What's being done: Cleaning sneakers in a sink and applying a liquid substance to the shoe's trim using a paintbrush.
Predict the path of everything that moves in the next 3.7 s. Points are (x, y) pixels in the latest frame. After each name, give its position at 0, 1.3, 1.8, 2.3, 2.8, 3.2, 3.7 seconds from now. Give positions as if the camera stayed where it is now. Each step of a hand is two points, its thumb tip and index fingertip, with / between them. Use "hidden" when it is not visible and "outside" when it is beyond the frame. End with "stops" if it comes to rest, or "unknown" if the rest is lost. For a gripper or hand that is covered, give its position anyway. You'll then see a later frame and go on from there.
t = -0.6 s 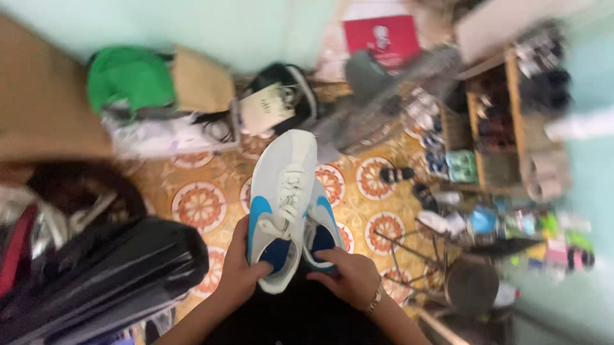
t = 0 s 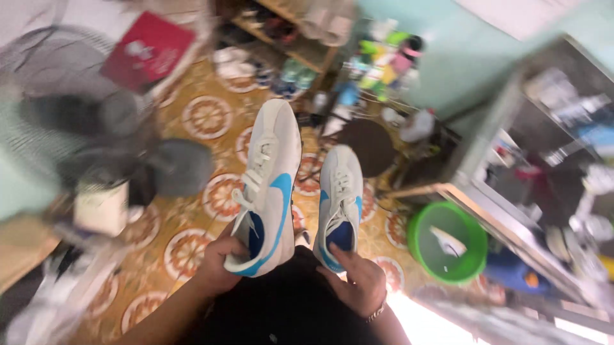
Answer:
white sneaker with blue swoosh: (269, 189) (458, 91) (437, 96) (463, 152) (542, 175) (535, 205) (503, 187)
white sneaker with blue swoosh: (339, 206) (392, 180) (473, 199) (509, 192) (504, 193) stops
left hand: (245, 254)/(249, 224) (434, 90)/(438, 83) (422, 98)/(425, 88) (465, 151)/(452, 150) (546, 176)/(529, 162) (578, 185)/(568, 174) (572, 130)/(602, 120)
right hand: (321, 269)/(333, 243) (425, 133)/(466, 131) (498, 169)/(529, 166) (537, 187)/(553, 184) (552, 200)/(536, 188) (532, 218)/(526, 211) (500, 190)/(502, 193)

